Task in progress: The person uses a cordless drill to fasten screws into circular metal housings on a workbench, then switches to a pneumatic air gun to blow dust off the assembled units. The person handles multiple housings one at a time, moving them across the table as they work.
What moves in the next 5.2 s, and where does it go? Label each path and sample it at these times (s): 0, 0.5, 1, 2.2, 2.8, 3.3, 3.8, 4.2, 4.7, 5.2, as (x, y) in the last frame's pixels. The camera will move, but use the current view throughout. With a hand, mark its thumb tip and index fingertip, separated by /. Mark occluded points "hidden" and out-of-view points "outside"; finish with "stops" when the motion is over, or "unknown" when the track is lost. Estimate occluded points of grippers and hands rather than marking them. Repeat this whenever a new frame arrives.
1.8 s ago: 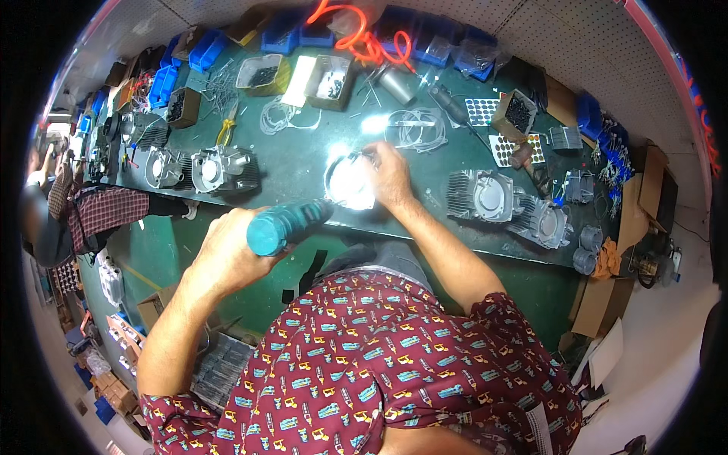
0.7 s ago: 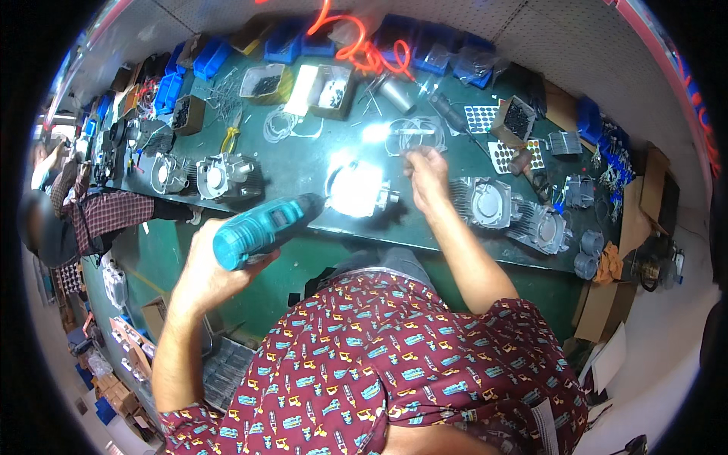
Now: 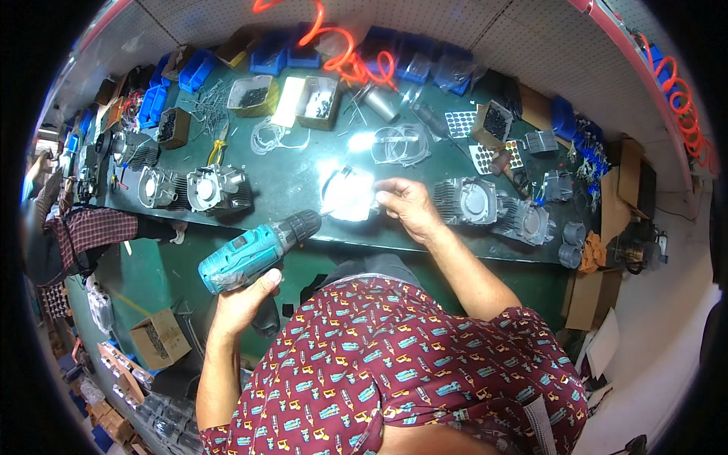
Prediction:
teal cordless drill: (255, 253) (240, 270) (260, 255) (305, 242) (279, 253) (280, 255) (280, 254) (273, 264) (286, 265) (352, 234)
left hand: (278, 275)/(271, 259) (260, 295)/(257, 276) (279, 278)/(273, 252) (304, 268)/(293, 247) (305, 274)/(293, 257) (308, 274)/(297, 262) (307, 271)/(296, 265) (297, 286)/(285, 269) (307, 284)/(298, 268) (330, 253)/(322, 235)
right hand: (378, 197)/(372, 189) (376, 215)/(368, 209) (361, 183)/(364, 167) (357, 185)/(356, 175) (395, 173)/(392, 175) (394, 182)/(384, 177) (396, 178)/(384, 176) (388, 185)/(376, 184) (360, 185)/(359, 172) (358, 184)/(356, 172)

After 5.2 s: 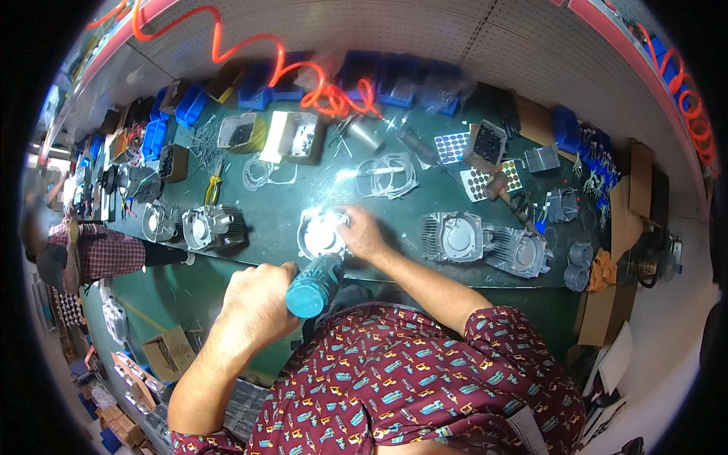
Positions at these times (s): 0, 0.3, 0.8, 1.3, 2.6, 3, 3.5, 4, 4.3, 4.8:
teal cordless drill: (315, 284) (303, 288) (306, 288) (287, 282) (298, 308) (306, 283) (304, 276) (310, 290) (361, 263) (364, 261)
left hand: (293, 302)/(287, 285) (287, 306)/(282, 289) (295, 308)/(282, 292) (293, 310)/(282, 290) (301, 328)/(287, 313) (296, 305)/(288, 289) (318, 303)/(321, 279) (336, 313)/(326, 299) (379, 289)/(374, 278) (375, 288)/(376, 269)
right hand: (337, 223)/(336, 210) (334, 225)/(333, 213) (336, 223)/(333, 211) (340, 199)/(345, 187) (353, 165)/(357, 167) (328, 217)/(329, 211) (333, 218)/(336, 212) (416, 208)/(410, 199) (469, 217)/(466, 211) (482, 227)/(478, 225)

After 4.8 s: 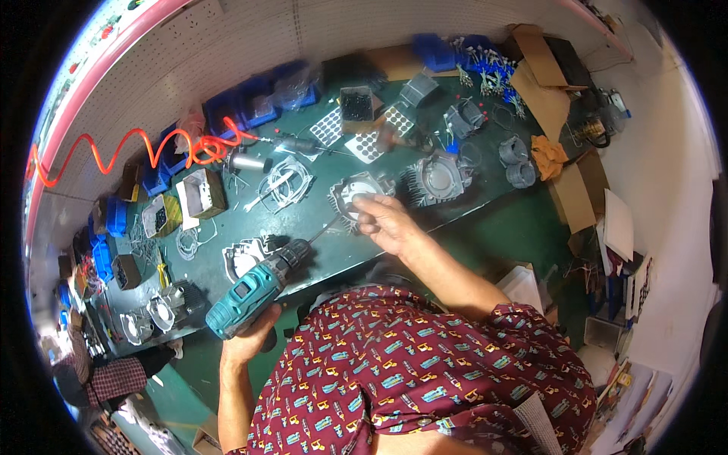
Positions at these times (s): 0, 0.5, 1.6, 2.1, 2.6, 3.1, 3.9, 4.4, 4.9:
teal cordless drill: (254, 293) (243, 304) (253, 276) (301, 218) (274, 224) (252, 273) (276, 303) (270, 336) (270, 342)
left hand: (274, 311)/(268, 294) (269, 318)/(260, 303) (275, 297)/(266, 280) (289, 241)/(276, 227) (278, 251)/(266, 234) (278, 293)/(267, 268) (302, 316)/(294, 306) (300, 337)/(287, 327) (298, 345)/(284, 337)
right hand: (357, 201)/(354, 199) (340, 191)/(343, 201) (343, 207)/(341, 191) (339, 207)/(333, 192) (332, 206)/(329, 191) (374, 180)/(371, 172) (361, 195)/(356, 189) (326, 201)/(317, 199) (321, 216)/(310, 216)

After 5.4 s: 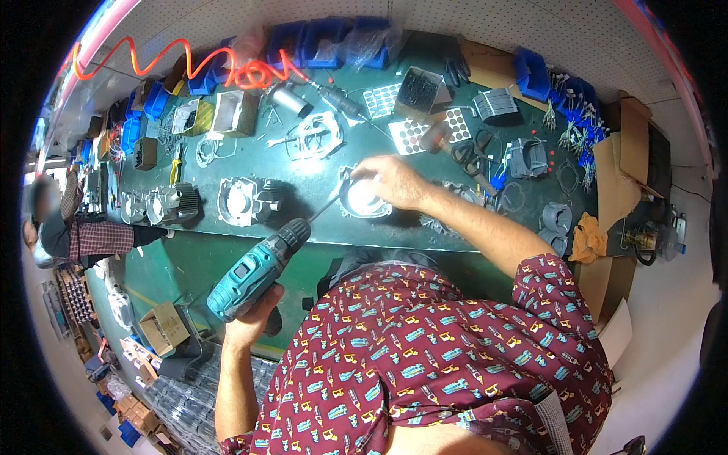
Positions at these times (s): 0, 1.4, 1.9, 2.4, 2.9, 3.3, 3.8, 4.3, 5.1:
teal cordless drill: (255, 273) (277, 248) (285, 256) (307, 261) (308, 259) (290, 259) (275, 270) (276, 287) (255, 259)
left hand: (279, 289)/(271, 275) (290, 272)/(290, 251) (297, 277)/(288, 265) (293, 280)/(293, 255) (296, 280)/(290, 257) (306, 282)/(296, 267) (296, 291)/(290, 273) (299, 301)/(289, 296) (283, 281)/(276, 261)
right hand: (363, 185)/(354, 176) (372, 215)/(350, 187) (389, 228)/(349, 188) (380, 220)/(347, 192) (376, 225)/(341, 193) (381, 187)/(374, 165) (396, 117)/(393, 117) (372, 137)/(371, 136) (386, 165)/(382, 147)

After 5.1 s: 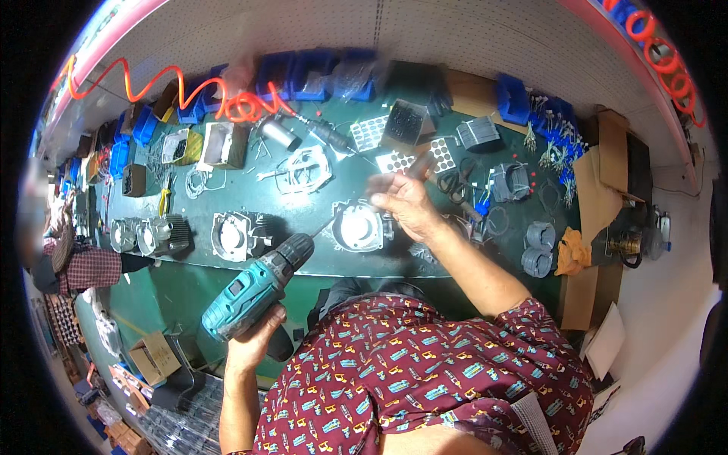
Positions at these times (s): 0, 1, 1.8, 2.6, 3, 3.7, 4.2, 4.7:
teal cordless drill: (253, 292) (279, 291) (287, 255) (298, 245) (274, 264) (261, 335) (264, 310) (281, 285)
left hand: (281, 313)/(273, 294) (288, 310)/(280, 295) (288, 280)/(280, 263) (298, 266)/(290, 254) (294, 284)/(286, 265) (282, 343)/(274, 340) (276, 328)/(271, 322) (293, 307)/(289, 293)
right hand: (375, 199)/(370, 182) (355, 223)/(340, 207) (373, 215)/(371, 195) (373, 215)/(367, 202) (370, 204)/(368, 189) (294, 179)/(295, 180) (370, 153)/(373, 147) (380, 205)/(381, 195)

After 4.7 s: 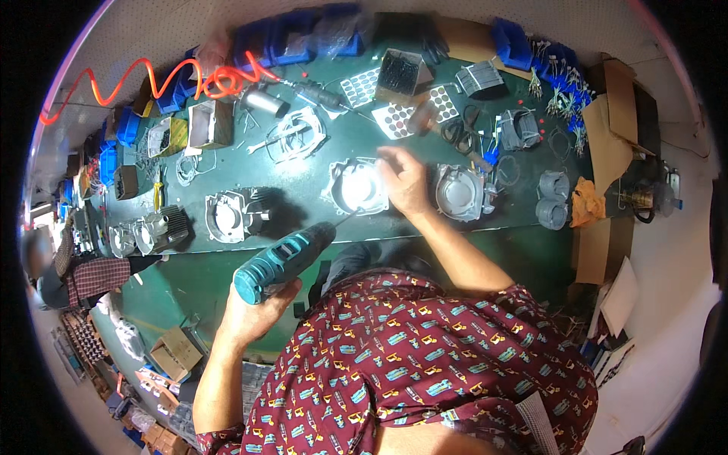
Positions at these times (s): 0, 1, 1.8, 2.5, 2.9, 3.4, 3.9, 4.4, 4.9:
teal cordless drill: (281, 263) (318, 266) (329, 259) (322, 259) (310, 259) (305, 257) (311, 254) (278, 274) (269, 283)
left hand: (297, 285)/(291, 270) (304, 287)/(301, 257) (315, 267)/(303, 241) (308, 278)/(303, 256) (310, 283)/(300, 262) (314, 280)/(304, 263) (326, 279)/(315, 268) (309, 299)/(297, 271) (301, 306)/(288, 283)
right hand: (381, 162)/(381, 151) (375, 161)/(375, 151) (377, 161)/(376, 151) (379, 159)/(378, 149) (385, 156)/(380, 145) (405, 153)/(400, 148) (403, 164)/(401, 161) (405, 165)/(391, 166) (408, 189)/(395, 185)

